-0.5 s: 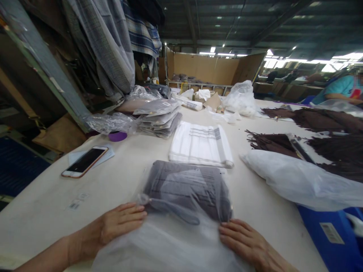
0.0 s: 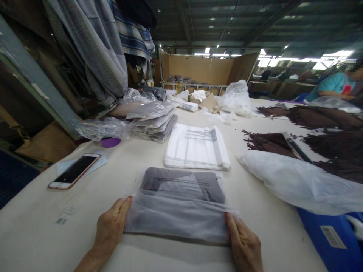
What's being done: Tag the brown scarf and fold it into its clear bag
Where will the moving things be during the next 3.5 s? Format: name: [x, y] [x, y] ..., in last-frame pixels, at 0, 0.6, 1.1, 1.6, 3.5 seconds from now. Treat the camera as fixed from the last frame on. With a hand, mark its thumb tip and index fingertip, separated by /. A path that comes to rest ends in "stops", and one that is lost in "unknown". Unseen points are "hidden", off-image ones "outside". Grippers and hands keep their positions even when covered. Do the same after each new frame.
left hand: [127, 201]/[131, 204] [153, 207]/[157, 196] [193, 216]/[185, 206] [198, 211]/[193, 201] [145, 188]/[144, 194]
right hand: [229, 218]/[223, 218] [223, 211]/[226, 223] [225, 211]/[226, 222] stops

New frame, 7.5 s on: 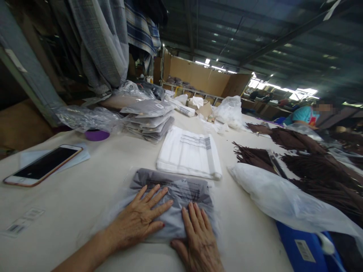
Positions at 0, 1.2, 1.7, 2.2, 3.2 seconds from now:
clear plastic bag with folded brown scarf: [169, 208] hidden hidden [163, 207] [160, 205]
piece of clear tape: hidden outside outside [167, 209] [137, 183]
right hand: [174, 239]/[182, 211] outside outside [171, 217]/[173, 224] [144, 188]/[144, 184]

